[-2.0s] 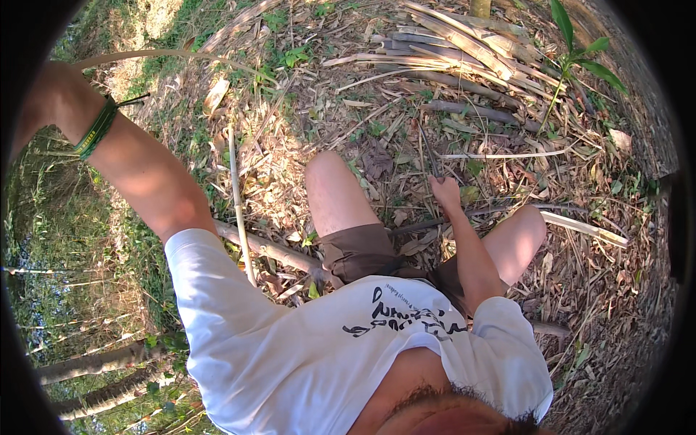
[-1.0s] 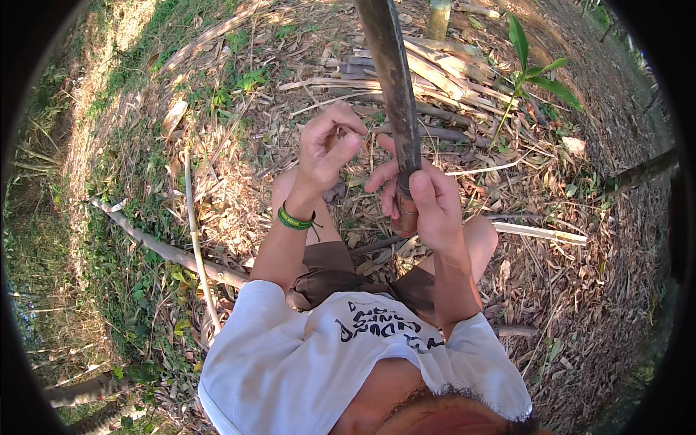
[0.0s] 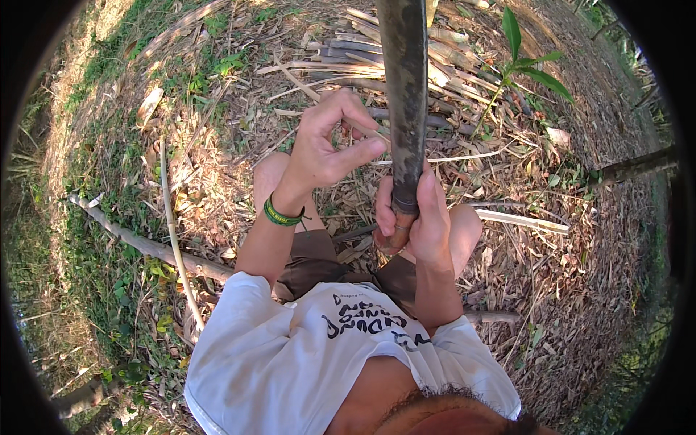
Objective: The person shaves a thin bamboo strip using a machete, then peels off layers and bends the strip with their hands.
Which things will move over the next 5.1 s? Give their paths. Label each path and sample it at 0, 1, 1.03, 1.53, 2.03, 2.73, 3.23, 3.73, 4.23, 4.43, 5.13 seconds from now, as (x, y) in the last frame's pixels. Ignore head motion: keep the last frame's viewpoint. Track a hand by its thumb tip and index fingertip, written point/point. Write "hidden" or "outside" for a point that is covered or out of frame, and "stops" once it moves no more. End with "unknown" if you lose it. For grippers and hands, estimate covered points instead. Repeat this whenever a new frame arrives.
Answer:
machete with wooden handle: (407, 114) (406, 114) (405, 114) (405, 114) (400, 114) (383, 114) (376, 115) (367, 113) (365, 119) (346, 125) (355, 124)
thin bamboo strip: (315, 97) (312, 98) (312, 98) (311, 98) (309, 96) (305, 102) (302, 105) (299, 108) (295, 110) (287, 112) (288, 114)
right hand: (434, 169)/(385, 146) (431, 168)/(383, 149) (431, 168)/(383, 150) (431, 165)/(383, 151) (424, 162)/(381, 152) (412, 152)/(372, 152) (397, 151)/(366, 151) (394, 144)/(361, 145) (380, 143)/(355, 146) (368, 144)/(343, 158) (371, 144)/(348, 152)

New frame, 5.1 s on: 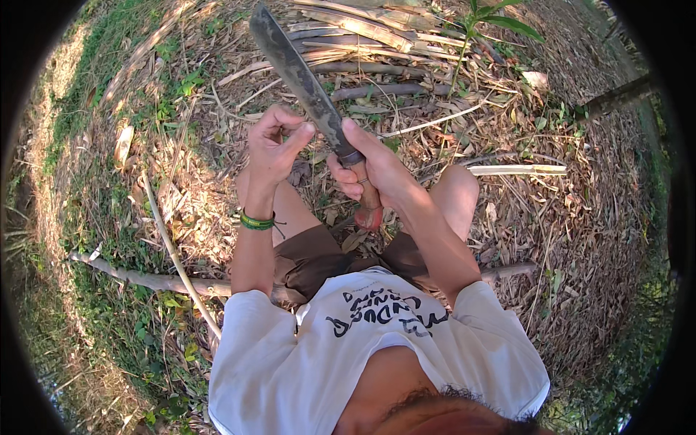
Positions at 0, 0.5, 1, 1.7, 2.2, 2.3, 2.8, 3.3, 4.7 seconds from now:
machete with wooden handle: (321, 111) (320, 105) (317, 105) (322, 96) (322, 90) (321, 88) (285, 119) (265, 136) (267, 128)
thin bamboo strip: (252, 119) (246, 122) (248, 133) (248, 133) (285, 111) (263, 107) (255, 138) (258, 145) (239, 136)
left hand: (309, 125)/(297, 125) (313, 121)/(301, 123) (311, 122)/(301, 126) (317, 120)/(310, 122) (301, 105)/(290, 104) (283, 110)/(275, 113) (292, 143)/(296, 145) (283, 165)/(268, 152) (270, 164)/(255, 149)
right hand: (342, 126)/(321, 141) (340, 120)/(320, 130) (344, 115)/(317, 124) (348, 116)/(324, 120) (344, 107)/(325, 120) (340, 111)/(324, 122) (314, 138)/(308, 157) (297, 148)/(288, 173) (290, 142)/(284, 151)

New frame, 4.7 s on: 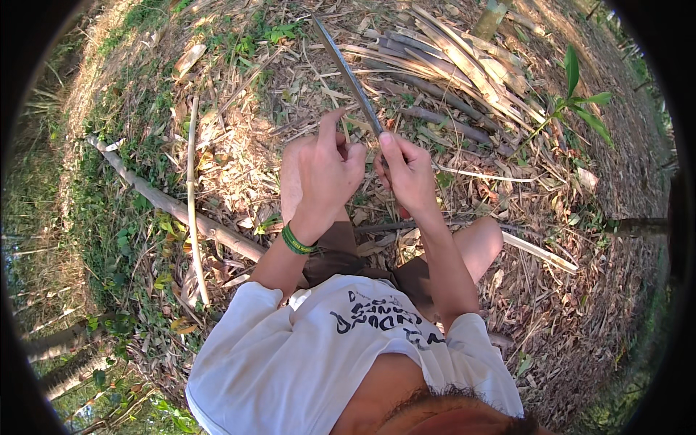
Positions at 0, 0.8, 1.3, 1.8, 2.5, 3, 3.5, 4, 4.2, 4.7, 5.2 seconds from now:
machete with wooden handle: (368, 111) (337, 141) (427, 101) (409, 172) (389, 170) stops
thin bamboo strip: (335, 103) (329, 113) (333, 131) (342, 134) (355, 139) (352, 153) (352, 152) (344, 161) (337, 165) (363, 159) (358, 159)
left hand: (350, 144)/(343, 123) (344, 152)/(349, 150) (351, 182)/(353, 189) (358, 179)/(358, 182) (379, 191)/(378, 196) (372, 178)/(374, 179) (366, 188)/(370, 190) (359, 167)/(360, 166) (354, 169)/(359, 171) (367, 174)/(368, 176) (361, 157)/(363, 160)
right hand: (383, 135)/(369, 139) (366, 168)/(361, 152) (435, 128)/(414, 125) (409, 182)/(420, 184) (378, 185)/(379, 193) (377, 189)/(378, 200) (358, 176)/(359, 187) (361, 184)/(361, 193) (358, 181)/(360, 192) (364, 174)/(361, 183) (362, 174)/(361, 183)

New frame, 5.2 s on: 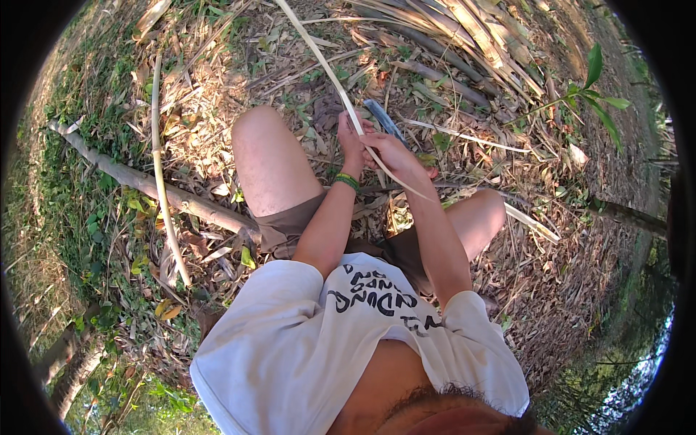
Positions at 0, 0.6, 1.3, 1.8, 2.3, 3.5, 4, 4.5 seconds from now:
thin bamboo strip: (355, 117) (360, 107) (347, 116) (343, 114) (342, 108) (360, 102) (358, 115) (358, 103)
thin bamboo peel: hidden hidden hidden hidden (386, 90) (404, 96) (357, 96) (443, 89)
left hand: (356, 114)/(359, 118) (361, 124)/(361, 117) (353, 128)/(358, 129) (344, 109)/(344, 111) (338, 105)/(341, 108) (354, 87)/(358, 89) (361, 100)/(369, 105) (363, 95)/(366, 99)
right hand: (361, 135)/(360, 145) (358, 113)/(354, 122) (352, 121)/(349, 130) (349, 124)/(349, 134) (344, 112)/(343, 120) (360, 106)/(360, 113) (366, 100)/(365, 109) (380, 84)/(381, 95)

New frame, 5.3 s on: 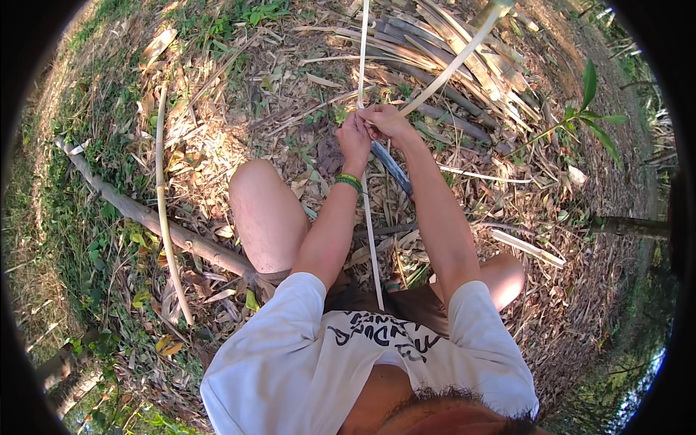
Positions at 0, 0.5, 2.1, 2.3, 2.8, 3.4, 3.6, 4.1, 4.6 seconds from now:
thin bamboo strip: (361, 125) (361, 131) (366, 122) (364, 124) (341, 125) (362, 107) (365, 102) (376, 102) (374, 91)
thin bamboo peel: (435, 85) (290, 106) (428, 71) (457, 111) (418, 76) (449, 94) (439, 114) (453, 95) (468, 96)
left hand: (361, 111)/(364, 119) (361, 113)/(360, 120) (367, 114)/(371, 120) (364, 110)/(370, 119) (339, 115)/(344, 111) (361, 92)/(361, 94) (364, 88)/(365, 94) (383, 65)/(385, 67) (374, 41)/(375, 58)
right hand: (359, 110)/(364, 122) (362, 111)/(362, 118) (373, 115)/(372, 122) (368, 115)/(369, 124) (344, 118)/(342, 124) (366, 92)/(361, 103) (367, 87)/(368, 99) (402, 65)/(402, 75) (398, 46)/(406, 59)

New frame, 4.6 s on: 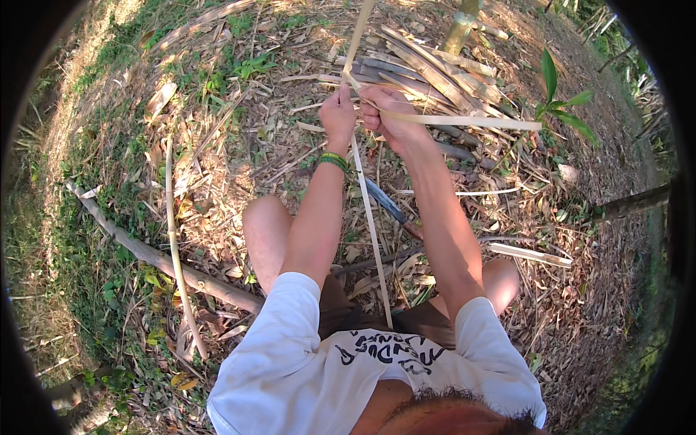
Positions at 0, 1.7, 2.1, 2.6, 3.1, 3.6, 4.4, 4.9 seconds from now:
thin bamboo strip: (351, 130) (312, 128) (279, 115) (269, 81) (274, 83) (317, 62) (462, 0) (444, 26)
thin bamboo peel: (430, 120) (600, 162) (468, 170) (468, 170) (468, 170) (468, 170) hidden hidden
left hand: (348, 86)/(352, 100) (273, 77)/(289, 97) (218, 77)/(249, 78) (223, 53)/(246, 46) (206, 37)/(224, 44) outside/(326, 12) (430, 20)/(407, 28) (413, 21)/(392, 31)
right hand: (361, 89)/(369, 98) (569, 135)/(547, 127) (384, 202)/(369, 208) (377, 198)/(376, 195) (370, 246)/(367, 236) (428, 146)/(435, 127) (469, 8)/(493, 27) (454, 35)/(470, 46)

